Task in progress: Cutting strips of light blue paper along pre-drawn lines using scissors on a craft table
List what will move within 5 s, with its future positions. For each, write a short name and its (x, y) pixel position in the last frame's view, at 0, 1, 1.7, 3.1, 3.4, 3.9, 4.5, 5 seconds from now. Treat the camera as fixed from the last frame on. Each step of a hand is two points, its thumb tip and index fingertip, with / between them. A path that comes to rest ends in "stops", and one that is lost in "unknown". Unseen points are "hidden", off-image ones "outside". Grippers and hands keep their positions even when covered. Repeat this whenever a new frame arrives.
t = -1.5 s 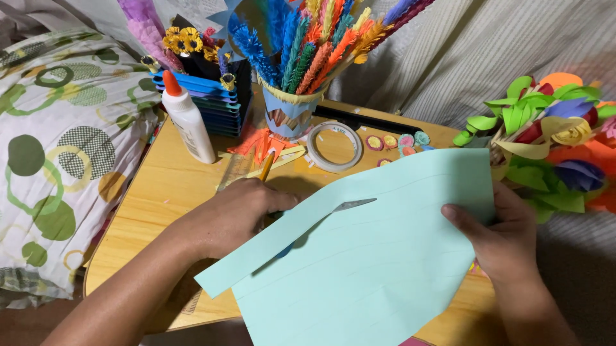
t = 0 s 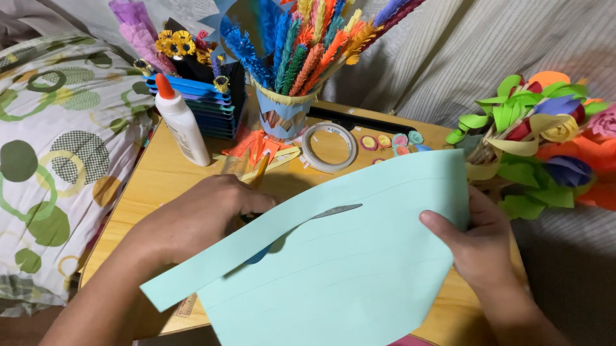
blue-handled scissors: (308, 221) (300, 215) (300, 215) (305, 215) (308, 213) (309, 214) (319, 213) (320, 212)
light blue paper sheet: (342, 264) (329, 263) (330, 261) (337, 265) stops
light blue paper strip: (296, 211) (287, 205) (285, 207) (294, 211) (295, 212) (293, 214) (294, 222) (292, 223)
left hand: (268, 247)/(270, 241) (264, 229)/(256, 221) (264, 229)/(255, 222) (275, 236)/(264, 235) (279, 235)/(280, 234) (277, 233)/(286, 231) (282, 230)/(303, 221) (268, 226)/(304, 216)
right hand: (426, 215)/(434, 192) (411, 225)/(411, 204) (402, 224)/(401, 215) (412, 224)/(410, 208) (412, 223)/(410, 208) (408, 225)/(406, 209) (404, 226)/(400, 208) (404, 227)/(400, 208)

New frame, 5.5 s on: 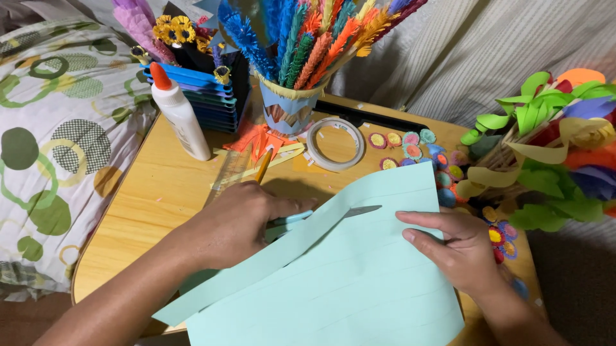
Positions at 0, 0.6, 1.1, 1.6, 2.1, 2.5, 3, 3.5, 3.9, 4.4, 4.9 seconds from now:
blue-handled scissors: (345, 214) (333, 215) (335, 222) (345, 226) (364, 229) (362, 227) (363, 226) (364, 229) (364, 228) (368, 228) (369, 229)
light blue paper sheet: (335, 277) (336, 277) (330, 283) (330, 288) (340, 294) (340, 293) (339, 293) (338, 300) (337, 301) (335, 302) (335, 306)
light blue paper strip: (295, 241) (291, 237) (282, 244) (280, 247) (289, 254) (288, 255) (287, 256) (284, 269) (282, 270) (278, 271) (278, 275)
left hand: (283, 238)/(317, 208) (280, 231)/(315, 212) (284, 238)/(300, 235) (297, 247)/(305, 242) (314, 254)/(325, 242) (307, 248)/(322, 242) (302, 248)/(318, 245) (303, 248)/(329, 229) (302, 250)/(327, 236) (311, 250)/(331, 237) (316, 253)/(338, 232)
right hand: (406, 234)/(401, 216) (406, 235)/(402, 216) (417, 220)/(418, 189) (409, 215)/(415, 182) (420, 222)/(430, 189) (421, 223)/(427, 191) (420, 224)/(427, 192) (415, 230)/(420, 199) (415, 229)/(419, 198) (410, 229)/(414, 200) (409, 231)/(412, 201)

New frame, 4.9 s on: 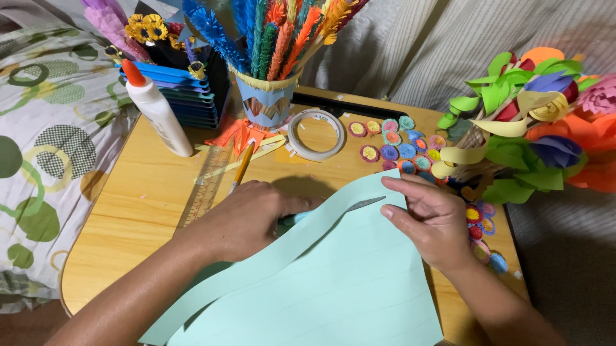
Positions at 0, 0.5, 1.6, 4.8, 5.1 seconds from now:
blue-handled scissors: (346, 210) (347, 213) (357, 211) (212, 238) (220, 239)
light blue paper sheet: (320, 288) (319, 291) (318, 296) (335, 241) (367, 220)
light blue paper strip: (264, 262) (263, 265) (264, 272) (234, 195) (234, 195)
left hand: (295, 236)/(318, 216) (299, 237)/(320, 213) (308, 237)/(328, 216) (192, 284)/(256, 234) (223, 286)/(261, 236)
right hand: (388, 212)/(389, 182) (381, 213)/(383, 183) (373, 218)/(375, 187) outside/(372, 306) (394, 304)/(409, 268)

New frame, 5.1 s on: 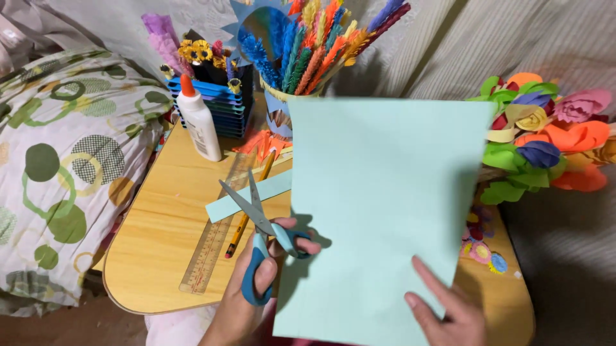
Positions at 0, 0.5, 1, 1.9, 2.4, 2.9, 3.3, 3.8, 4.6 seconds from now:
blue-handled scissors: (263, 224) (294, 228) (326, 245) (335, 226) (336, 226) (337, 229) (339, 229) (335, 235) (325, 238)
light blue paper sheet: (380, 219) (432, 118) (461, 91) (446, 105) (444, 109) (444, 111) (446, 112) (437, 111) (415, 109)
left hand: (271, 259)/(293, 226) (323, 266)/(306, 216) (345, 289)/(342, 250) (335, 264)/(334, 229) (341, 267)/(336, 231) (339, 269)/(336, 232) (332, 269)/(335, 241) (334, 275)/(336, 249) (329, 279)/(326, 262)
right hand: (407, 295)/(420, 262) (454, 196)/(479, 153) (476, 163)/(522, 113) (474, 170)/(521, 123) (477, 173)/(524, 127) (478, 176)/(529, 128) (478, 177)/(527, 128) (469, 174)/(512, 128) (449, 169)/(486, 122)

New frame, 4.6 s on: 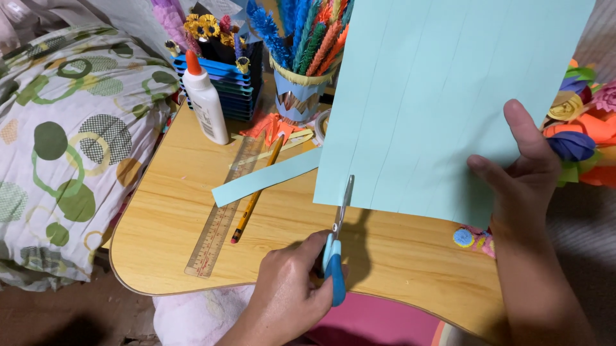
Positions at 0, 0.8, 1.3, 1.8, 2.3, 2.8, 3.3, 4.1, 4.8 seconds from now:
light blue paper sheet: (438, 94) (437, 96) (431, 98) (429, 102) (427, 104) (424, 111) (424, 111) (420, 115) (418, 113)
left hand: (339, 268)/(336, 251) (334, 270)/(335, 256) (338, 260)/(329, 251) (343, 259)/(330, 250) (342, 260)/(335, 252) (337, 256)/(323, 257) (343, 257)/(327, 257) (345, 255)/(328, 228) (340, 251)/(325, 259)
right hand: (471, 159)/(516, 110) (471, 162)/(512, 113) (467, 167)/(503, 117) (466, 168)/(502, 117) (465, 168)/(501, 118) (463, 174)/(496, 125) (460, 174)/(493, 127) (456, 178)/(487, 129) (454, 177)/(484, 132)

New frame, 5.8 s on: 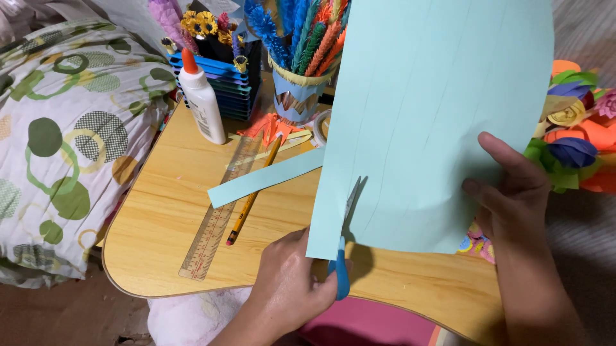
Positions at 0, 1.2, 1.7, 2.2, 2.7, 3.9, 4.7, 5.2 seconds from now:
blue-handled scissors: (345, 229) (344, 222) (343, 217) (343, 216) (342, 223) (346, 225) (343, 220) (342, 218)
light blue paper sheet: (428, 123) (426, 122) (425, 123) (424, 124) (432, 130) (445, 128) (424, 146) (422, 147)
left hand: (343, 265)/(329, 253) (340, 259)/(325, 263) (341, 254)/(320, 260) (341, 251)/(328, 255) (338, 255)/(331, 249) (340, 261)/(326, 260) (342, 265)/(319, 259) (337, 262)/(319, 263)
right hand: (468, 187)/(487, 140) (461, 191)/(478, 146) (461, 189)/(479, 145) (457, 193)/(475, 148) (465, 188)/(480, 160) (474, 205)/(506, 153) (467, 210)/(490, 160) (466, 206)/(491, 156)

